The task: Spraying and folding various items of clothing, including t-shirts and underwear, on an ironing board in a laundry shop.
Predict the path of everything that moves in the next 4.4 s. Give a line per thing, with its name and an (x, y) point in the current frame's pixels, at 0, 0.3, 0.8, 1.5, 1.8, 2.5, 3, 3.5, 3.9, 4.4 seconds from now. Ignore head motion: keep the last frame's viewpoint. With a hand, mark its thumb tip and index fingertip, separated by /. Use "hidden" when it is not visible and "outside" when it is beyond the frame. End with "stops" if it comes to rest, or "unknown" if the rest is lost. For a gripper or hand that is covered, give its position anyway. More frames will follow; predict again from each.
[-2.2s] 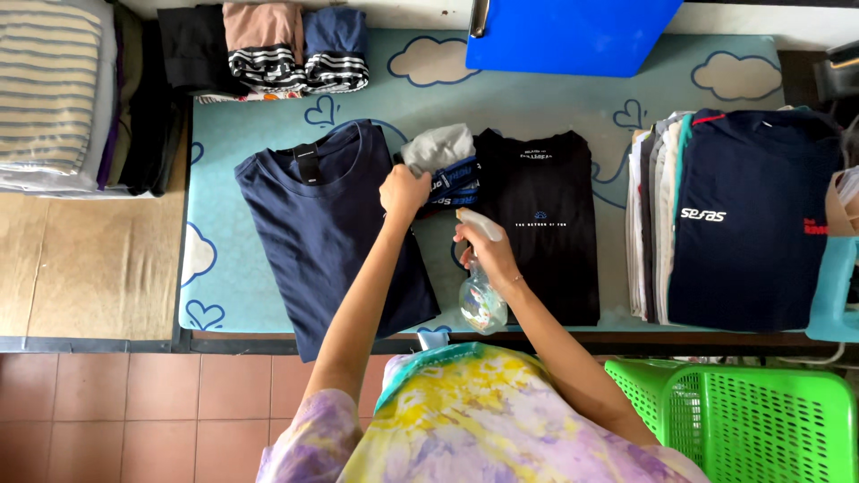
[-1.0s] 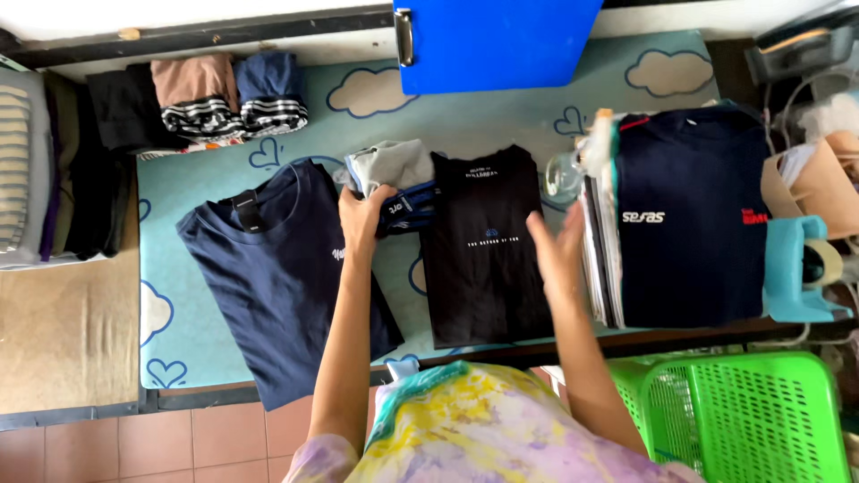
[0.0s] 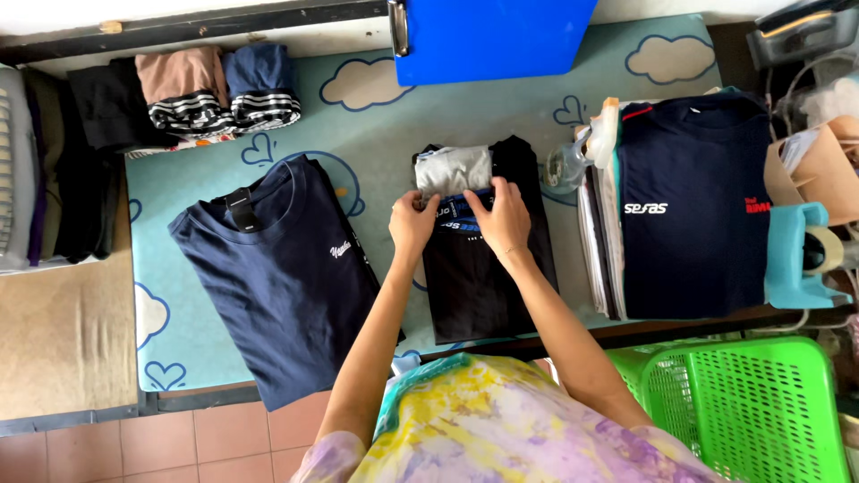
light gray underwear with blue waistband: (454, 180) (466, 178) (523, 186) (513, 181) (515, 180) (521, 165) (515, 182) stops
light blue underwear with striped waistband: hidden (441, 169) (441, 169) (451, 180) (451, 181) (456, 181) (454, 232) (462, 247) (460, 257) (464, 264)
left hand: (437, 196)/(424, 197) (453, 196)/(437, 186) (469, 191)/(451, 164) (428, 198)/(412, 185) (427, 197)/(412, 184) (440, 185)/(428, 186) (442, 248)/(436, 227) (447, 250)/(435, 236) (435, 260)/(419, 226) (477, 267)/(467, 235)
right hand: (464, 193)/(490, 184) (466, 190)/(480, 180) (535, 183)/(540, 177) (519, 181)/(531, 169) (521, 183)/(543, 173) (495, 183)/(493, 162) (478, 240)/(490, 227) (473, 237)/(478, 231) (475, 248)/(503, 230) (517, 233)/(515, 225)

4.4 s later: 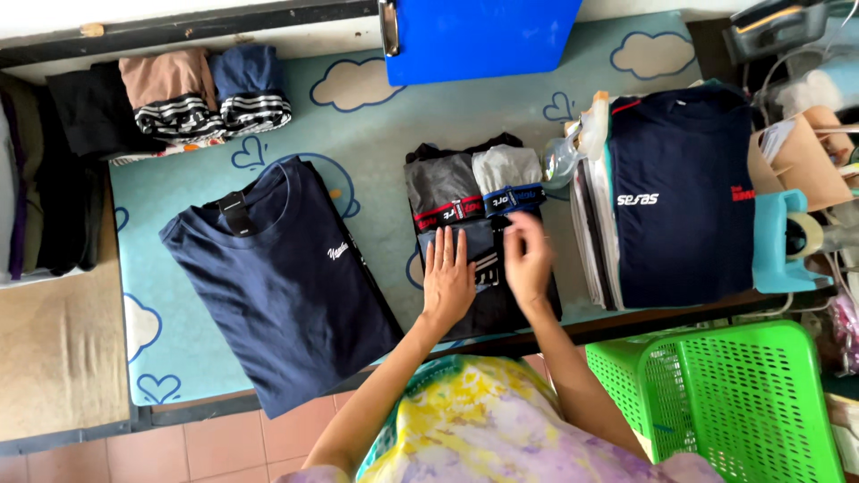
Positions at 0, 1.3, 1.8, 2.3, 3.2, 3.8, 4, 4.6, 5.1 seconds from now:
clear spray bottle: (574, 145) (578, 144) (587, 187) (520, 273) (442, 281) (434, 284) (423, 282) (532, 245) (596, 214)
navy underwear with striped waistband: (250, 87) (250, 87) (263, 94) (378, 168) (380, 181) (379, 178) (379, 172) (377, 181) (382, 176)
left hand: (474, 262)/(463, 231) (236, 91)/(253, 124) (268, 98)/(281, 121) (385, 177)/(388, 197) (359, 203)/(362, 193) (378, 206)/(383, 167) (356, 190)/(366, 157) (358, 171)/(338, 148) (387, 184)/(351, 168)
right hand: (512, 227)/(511, 218) (560, 142)/(594, 121) (586, 176)/(604, 150) (507, 241)/(505, 223) (419, 226)/(419, 217) (419, 232)/(422, 217) (405, 227)/(407, 225) (527, 207)/(540, 193) (577, 198)/(620, 189)

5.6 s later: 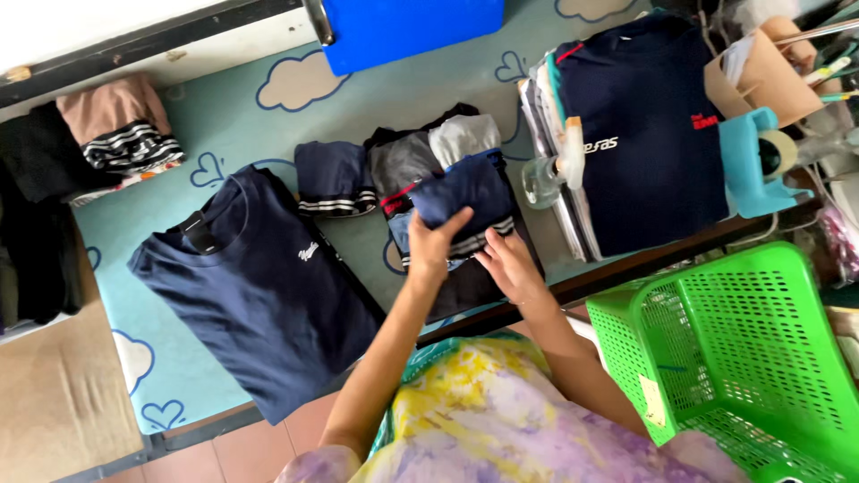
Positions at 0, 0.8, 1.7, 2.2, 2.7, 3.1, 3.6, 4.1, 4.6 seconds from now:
navy underwear with striped waistband: (463, 201) (492, 218) (484, 208) stops
navy underwear with striped waistband: (333, 176) (333, 176) (330, 168) (431, 262) (442, 275) (428, 283) stops
slate blue underwear with striped waistband: hidden hidden hidden (336, 181) (336, 181) (336, 181) (338, 177) (391, 193) (502, 257)
left hand: (477, 214)/(449, 197) (479, 223)/(460, 197) (334, 168)/(325, 177) (433, 275)/(424, 267) (441, 278)/(417, 282) (354, 213)/(324, 199) (346, 185)/(327, 189) (405, 215)/(383, 198) (471, 270)/(456, 236)
right hand: (487, 231)/(492, 245) (507, 227)/(518, 266) (351, 186)/(361, 185) (453, 266)/(459, 240) (469, 266)/(482, 255) (407, 233)/(403, 222) (357, 195)/(378, 187) (422, 210)/(429, 194) (522, 272)/(526, 256)

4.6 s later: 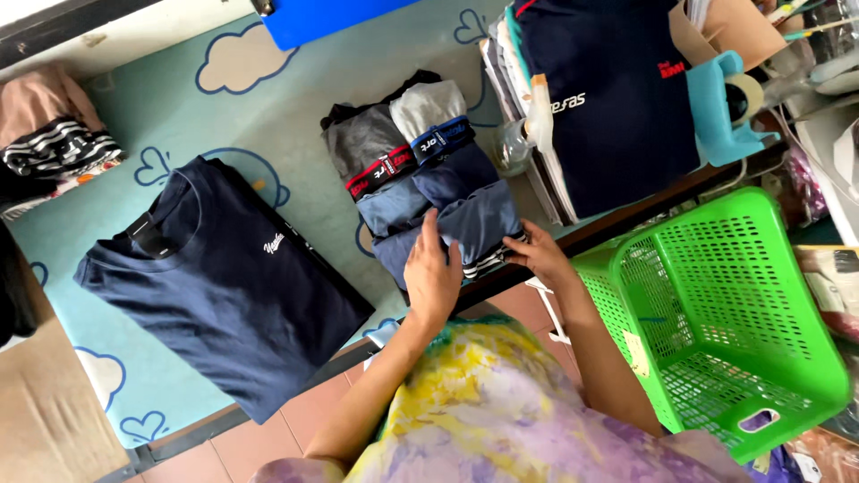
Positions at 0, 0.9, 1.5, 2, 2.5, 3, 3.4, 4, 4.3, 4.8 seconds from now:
folded navy t-shirt with white script logo: (223, 284) (223, 284) (223, 284) (223, 284) (228, 292) (236, 282) (254, 272) (429, 180) stops
left hand: (451, 243)/(432, 209) (482, 241)/(482, 200) (231, 328)/(187, 324) (173, 420)/(185, 402) (106, 295)/(132, 286) (124, 274)/(119, 276) (143, 249)/(128, 251) (355, 142)/(342, 137) (343, 142)/(326, 137) (450, 214)/(434, 178)
right hand: (504, 240)/(507, 224) (481, 235)/(485, 196) (302, 388)/(256, 370) (270, 367)/(253, 354) (304, 375)/(278, 363) (361, 303)/(378, 293) (402, 290)/(408, 266) (522, 224)/(531, 215) (522, 228)/(534, 208) (447, 211)/(439, 178)

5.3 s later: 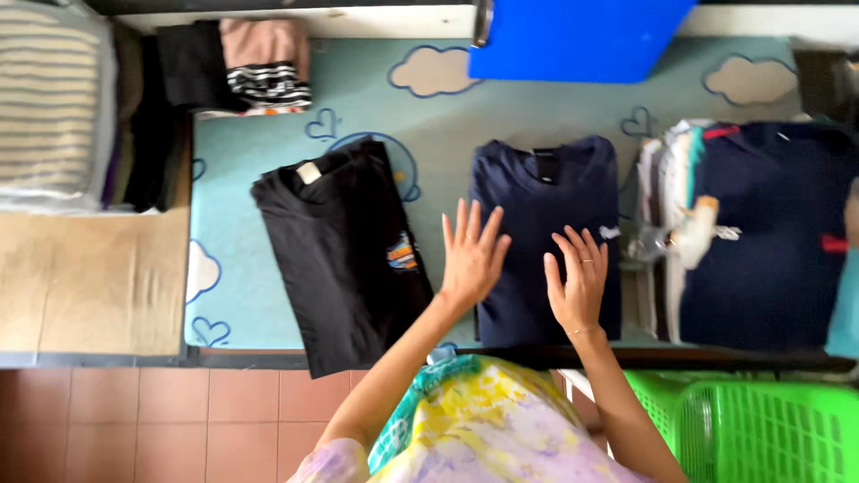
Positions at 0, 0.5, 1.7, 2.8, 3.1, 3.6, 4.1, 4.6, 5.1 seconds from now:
clear spray bottle: (667, 240) (667, 240) (667, 240) (670, 238) (650, 195) (608, 160) (625, 265) (619, 188) (633, 151)
pink underwear with striped waistband: (266, 60) (266, 60) (452, 69) (494, 94) (496, 93) (504, 89) (518, 193) (524, 187) (524, 187)
folded black underwear: (193, 64) (193, 64) (389, 91) (417, 109) stops
left hand: (509, 240)/(501, 208) (204, 89)/(176, 108) (383, 86)/(374, 116) (468, 111)/(453, 113) (479, 114)/(463, 121) (485, 105)/(474, 103) (498, 207)/(475, 188) (467, 146)/(457, 132) (476, 116)/(463, 120)
right hand: (547, 257)/(553, 235) (348, 105)/(370, 105) (462, 67)/(475, 78) (648, 235)/(710, 227) (632, 177)/(647, 140) (560, 102)/(565, 117) (594, 214)/(589, 218) (575, 131)/(578, 140) (602, 87)/(608, 92)

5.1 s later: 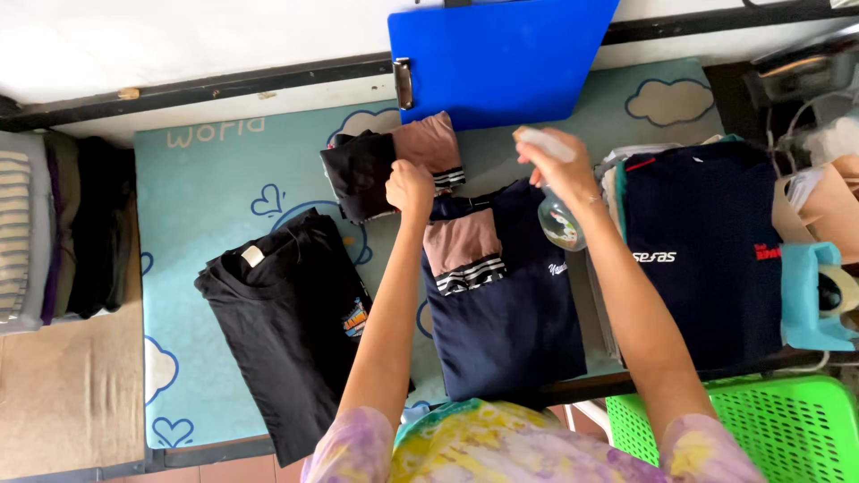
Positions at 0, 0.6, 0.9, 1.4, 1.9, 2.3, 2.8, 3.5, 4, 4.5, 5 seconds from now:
clear spray bottle: (557, 199) (565, 145) (563, 142) (563, 142) (563, 142) (563, 142) (563, 142) (518, 122) (443, 146) (461, 132) (477, 137)
pink underwear with striped waistband: (429, 150) (428, 151) (432, 151) (527, 165) (527, 238) (527, 235) (517, 234) (501, 235) stops
folded black underwear: (358, 173) (358, 173) (358, 173) (358, 173) (358, 173) (358, 173) (358, 173) (368, 171) (367, 173) (374, 169) (458, 235)
left hand: (419, 168)/(407, 174) (408, 171)/(391, 168) (416, 169)/(410, 172) (518, 193)/(480, 150) (493, 249)/(477, 216) (495, 252)/(491, 217) (486, 260)/(470, 219) (375, 198)/(357, 197) (366, 196)/(331, 188) (372, 182)/(360, 188) (431, 260)/(426, 229)
right hand: (518, 143)/(526, 144) (555, 126)/(581, 100) (542, 186)/(591, 166) (555, 177)/(550, 159) (522, 234)/(538, 213) (536, 238)/(547, 212) (530, 244)/(554, 200) (512, 139)/(528, 108) (429, 154)/(414, 139) (446, 125)/(438, 106) (534, 214)/(518, 230)

